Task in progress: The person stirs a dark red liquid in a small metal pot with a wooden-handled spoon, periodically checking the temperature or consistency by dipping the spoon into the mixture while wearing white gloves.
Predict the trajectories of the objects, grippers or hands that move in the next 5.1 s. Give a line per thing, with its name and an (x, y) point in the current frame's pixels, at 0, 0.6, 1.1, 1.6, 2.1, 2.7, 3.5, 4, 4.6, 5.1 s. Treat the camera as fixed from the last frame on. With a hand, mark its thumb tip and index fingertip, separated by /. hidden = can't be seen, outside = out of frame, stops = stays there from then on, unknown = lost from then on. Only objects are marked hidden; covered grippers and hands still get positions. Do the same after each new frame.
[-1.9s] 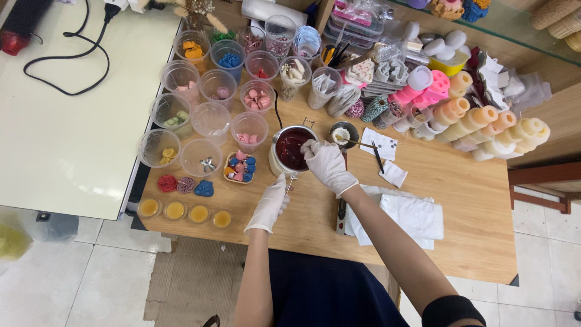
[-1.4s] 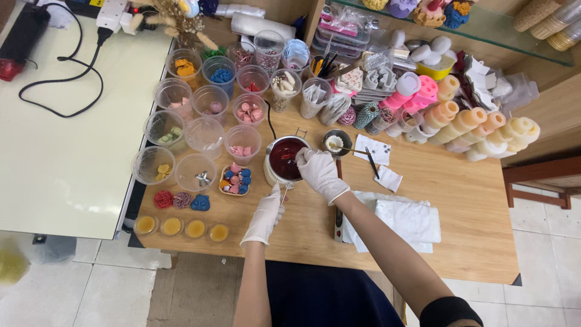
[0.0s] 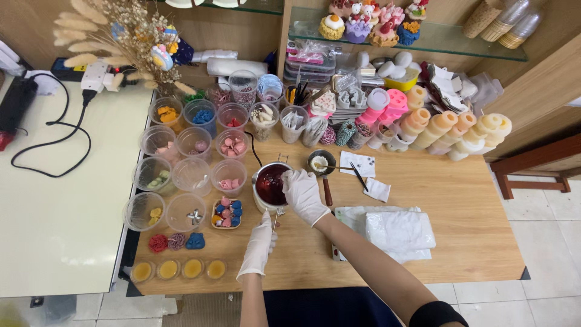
left hand: (265, 212)/(278, 227) (264, 212)/(277, 227) (263, 214)/(274, 228) (248, 222)/(228, 222) (457, 254)/(449, 190) (327, 199)/(302, 172) unknown

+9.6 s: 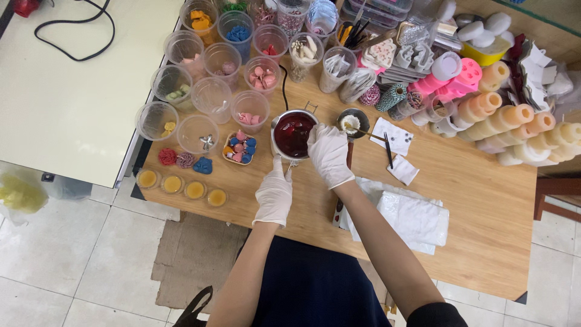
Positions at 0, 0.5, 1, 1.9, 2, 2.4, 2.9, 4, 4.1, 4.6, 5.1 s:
small metal spoon: (309, 134) (309, 133) (306, 130) (302, 131) (307, 130) (302, 131) (301, 130) (307, 129) (312, 131) (307, 121) (303, 124)
right hand: (312, 131)/(319, 132) (311, 127)/(318, 126) (310, 127)/(314, 125) (307, 130)/(309, 130) (310, 128)/(315, 128) (308, 129)/(311, 128) (307, 133)/(307, 130) (311, 130)/(314, 127) (314, 129)/(319, 127) (316, 124)/(311, 120) (307, 123)/(313, 120)

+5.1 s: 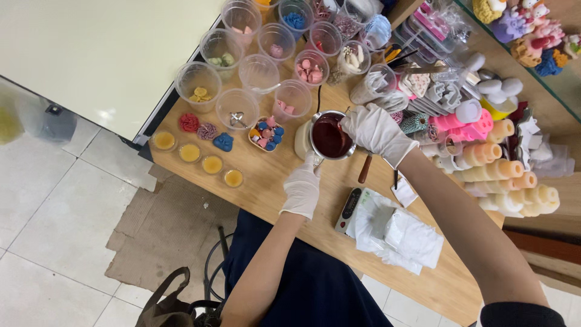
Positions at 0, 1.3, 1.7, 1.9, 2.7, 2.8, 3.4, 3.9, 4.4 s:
right hand: (347, 127)/(352, 126) (339, 123)/(340, 118) (345, 131)/(344, 127) (343, 132)/(352, 131) (341, 127)/(347, 127) (346, 127)/(349, 125) (342, 131)/(345, 130) (343, 135)/(347, 129) (344, 139)/(349, 137)

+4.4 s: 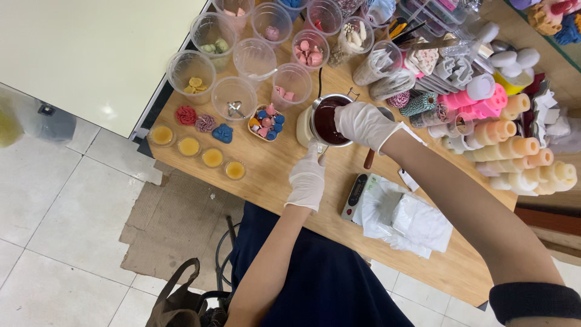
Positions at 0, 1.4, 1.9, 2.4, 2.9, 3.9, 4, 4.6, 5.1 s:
small metal spoon: (337, 116) (348, 127) (342, 127) (344, 115) (347, 121) (345, 107) (344, 107) (336, 103) (331, 103)
right hand: (345, 125)/(350, 122) (348, 115)/(358, 118) (344, 105)/(352, 116) (347, 111)/(350, 112) (358, 106)/(357, 117) (345, 92)/(355, 94) (343, 92)/(352, 93) (334, 95)/(342, 90) (332, 100)/(338, 96)

